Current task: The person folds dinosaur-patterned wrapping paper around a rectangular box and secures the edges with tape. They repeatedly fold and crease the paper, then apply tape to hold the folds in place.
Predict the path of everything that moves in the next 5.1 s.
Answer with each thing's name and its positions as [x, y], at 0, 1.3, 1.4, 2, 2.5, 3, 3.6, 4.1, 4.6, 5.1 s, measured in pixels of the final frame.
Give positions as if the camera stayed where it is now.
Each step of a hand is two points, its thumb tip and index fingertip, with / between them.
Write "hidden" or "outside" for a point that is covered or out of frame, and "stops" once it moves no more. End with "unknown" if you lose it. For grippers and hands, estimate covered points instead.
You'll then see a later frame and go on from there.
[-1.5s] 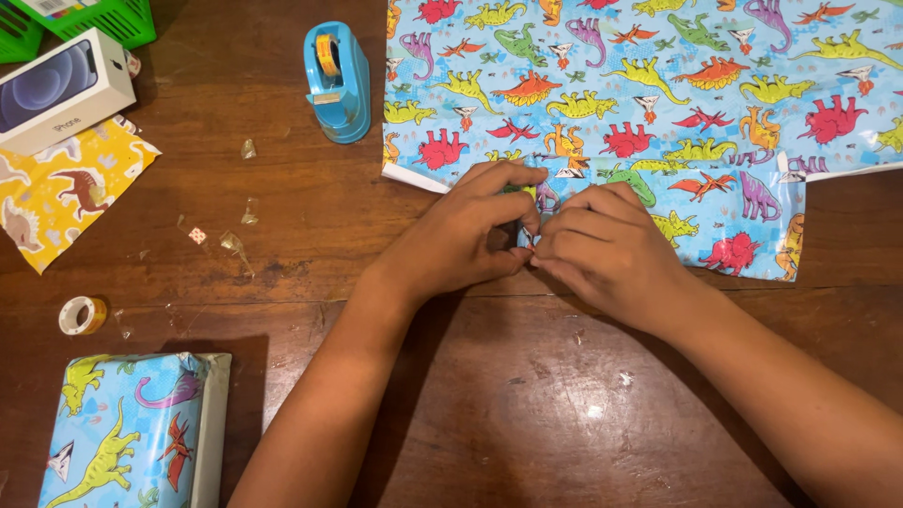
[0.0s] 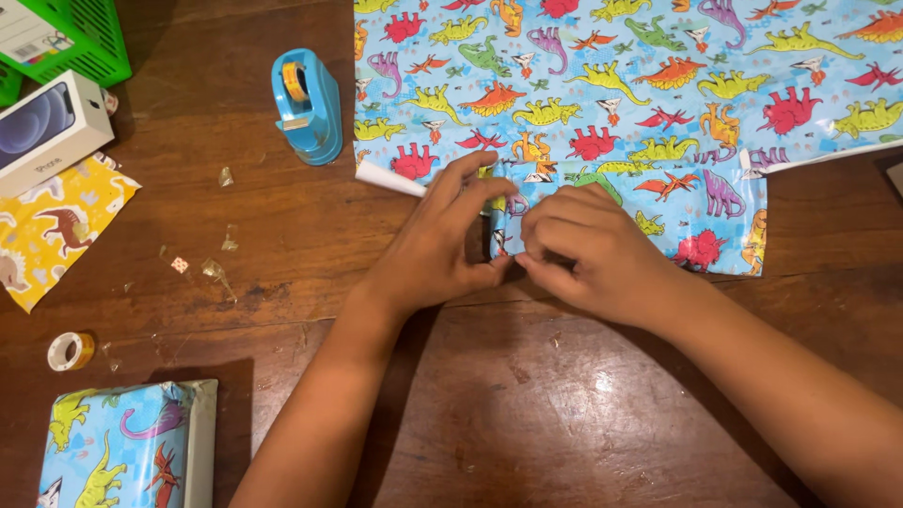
small box wrapped in blue dinosaur paper: [621, 216] [557, 236] [551, 219] [516, 186] stops
left hand: [510, 262]/[515, 187] [475, 204]/[481, 188] [504, 224]/[503, 169] [510, 218]/[496, 177] [509, 219]/[501, 180] [507, 233]/[521, 217] [510, 288]/[507, 272] [503, 327]/[525, 302] [493, 316]/[504, 306] [507, 314]/[506, 299]
right hand: [522, 263]/[548, 259] [560, 233]/[555, 177] [566, 209]/[575, 170] [541, 293]/[539, 267] [546, 319]/[547, 296] [566, 308]/[563, 292] [550, 315]/[555, 292] [558, 314]/[551, 294] [564, 307]/[562, 293] [562, 301]/[565, 290]

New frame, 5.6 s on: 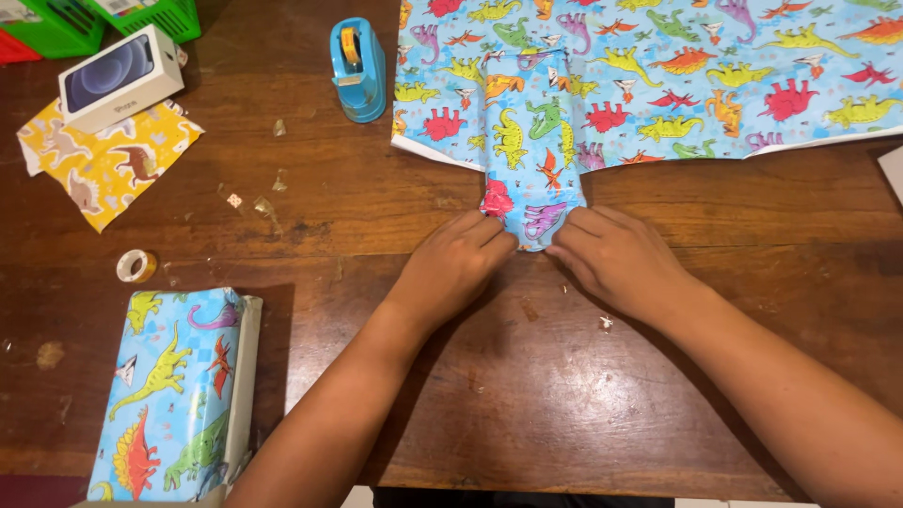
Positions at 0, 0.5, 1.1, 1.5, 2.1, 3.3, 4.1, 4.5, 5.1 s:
left hand: [495, 255]/[505, 251] [511, 260]/[505, 249] [509, 244]/[503, 243] [506, 244]/[500, 229] [503, 238]/[495, 232] [488, 258]/[501, 247] [510, 269]/[534, 241] [516, 267]/[532, 245] [501, 268]/[514, 246]
right hand: [551, 253]/[561, 243] [552, 257]/[551, 241] [549, 244]/[556, 241] [547, 246]/[553, 239] [550, 243]/[551, 235] [566, 234]/[580, 237] [562, 260]/[548, 246] stops

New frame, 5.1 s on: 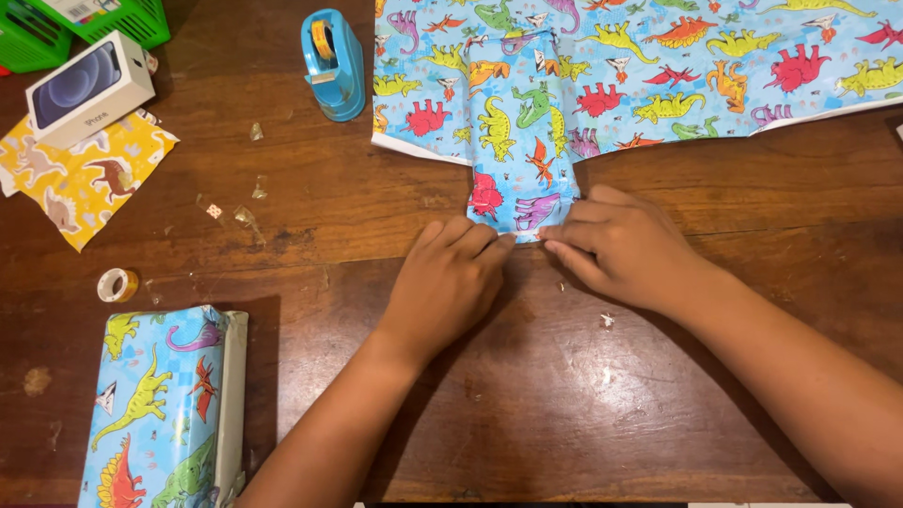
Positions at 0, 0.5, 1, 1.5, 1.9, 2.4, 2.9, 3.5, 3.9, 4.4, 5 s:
left hand: [496, 266]/[509, 241] [485, 253]/[495, 244] [467, 253]/[480, 247] [467, 243]/[472, 227] [465, 246]/[480, 227] [494, 245]/[504, 237] [492, 234]/[494, 230] [494, 232]/[479, 227] [493, 229]/[468, 226] [473, 225]/[459, 227] [473, 225]/[453, 226]
right hand: [553, 251]/[551, 241] [560, 224]/[562, 215] [566, 229]/[597, 214] [570, 225]/[580, 212] [581, 236]/[545, 235] [546, 253]/[553, 240] [540, 236]/[554, 234] [551, 230]/[565, 227] [554, 225]/[570, 221] [553, 226]/[583, 222] [568, 222]/[594, 215]

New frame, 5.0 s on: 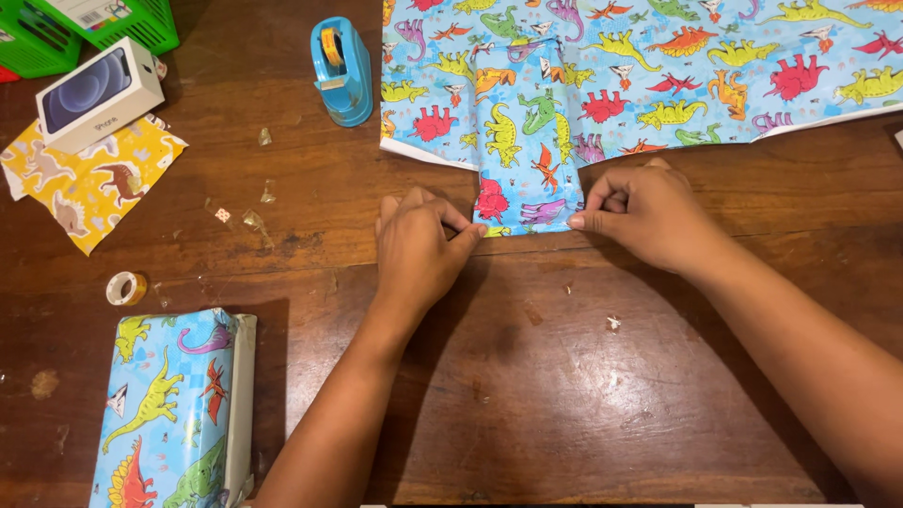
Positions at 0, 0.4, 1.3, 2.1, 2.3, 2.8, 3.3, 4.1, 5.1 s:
left hand: [481, 229]/[462, 230] [478, 233]/[440, 216] [487, 239]/[487, 232] [487, 243]/[483, 236] [487, 241]/[477, 236] [481, 232]/[483, 209] [489, 244]/[510, 226] [497, 238]/[495, 238] [489, 234]/[470, 231]
right hand: [574, 226]/[600, 219] [573, 225]/[615, 208] [581, 239]/[577, 225] [579, 243]/[585, 223] [578, 238]/[587, 227] [569, 225]/[591, 211] [568, 236]/[564, 215] [562, 230]/[571, 223] [564, 222]/[587, 215]

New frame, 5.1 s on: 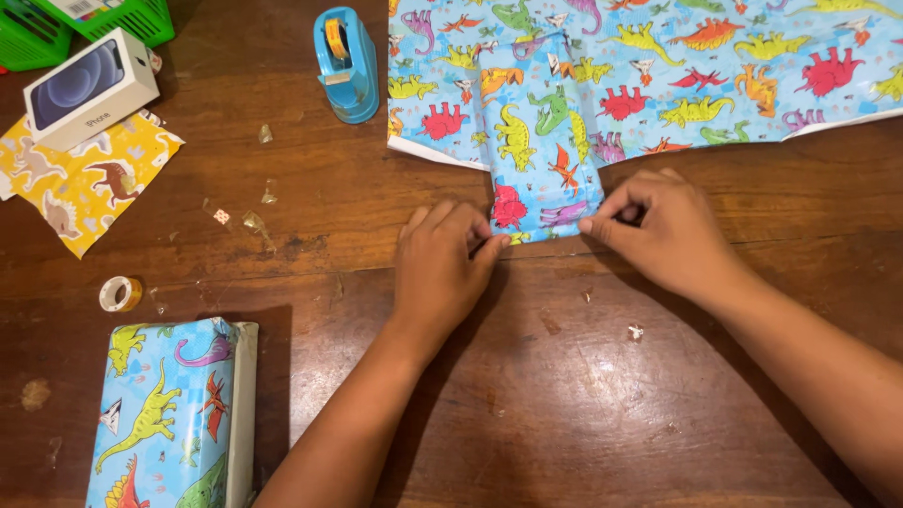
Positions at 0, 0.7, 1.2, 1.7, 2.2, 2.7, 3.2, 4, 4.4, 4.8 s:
left hand: [502, 241]/[481, 237] [510, 248]/[518, 241] [510, 242]/[516, 235] [519, 252]/[511, 241] [503, 252]/[508, 246] [499, 249]/[502, 251] [510, 244]/[505, 244] [515, 257]/[513, 258] [534, 264]/[523, 261] [531, 245]/[522, 246]
right hand: [582, 227]/[606, 219] [583, 245]/[582, 223] [575, 242]/[581, 227] [574, 244]/[581, 232] [572, 252]/[579, 233] [572, 250]/[580, 235] [576, 242]/[583, 231] [570, 257]/[574, 243] [571, 261]/[576, 248] [571, 246]/[576, 239]

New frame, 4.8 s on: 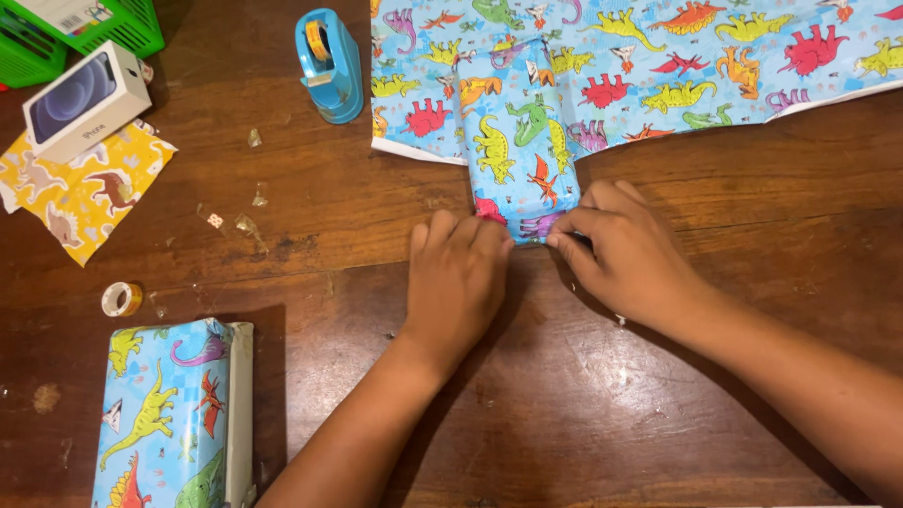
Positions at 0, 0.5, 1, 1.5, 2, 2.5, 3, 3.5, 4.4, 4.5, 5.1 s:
left hand: [512, 242]/[503, 243] [505, 237]/[478, 229] [500, 239]/[464, 228] [486, 236]/[453, 226] [484, 235]/[464, 221] [490, 254]/[493, 251] [499, 254]/[497, 253] [496, 259]/[499, 237] [485, 250]/[487, 249] [486, 250]/[487, 247] [474, 248]/[487, 239]
right hand: [553, 242]/[559, 234] [553, 242]/[559, 227] [558, 236]/[568, 229] [563, 232]/[604, 219] [563, 232]/[604, 214] [551, 253]/[546, 235] [549, 254]/[546, 231] [555, 246]/[549, 226] [541, 259]/[537, 222] [540, 259]/[536, 221] [550, 262]/[565, 239]

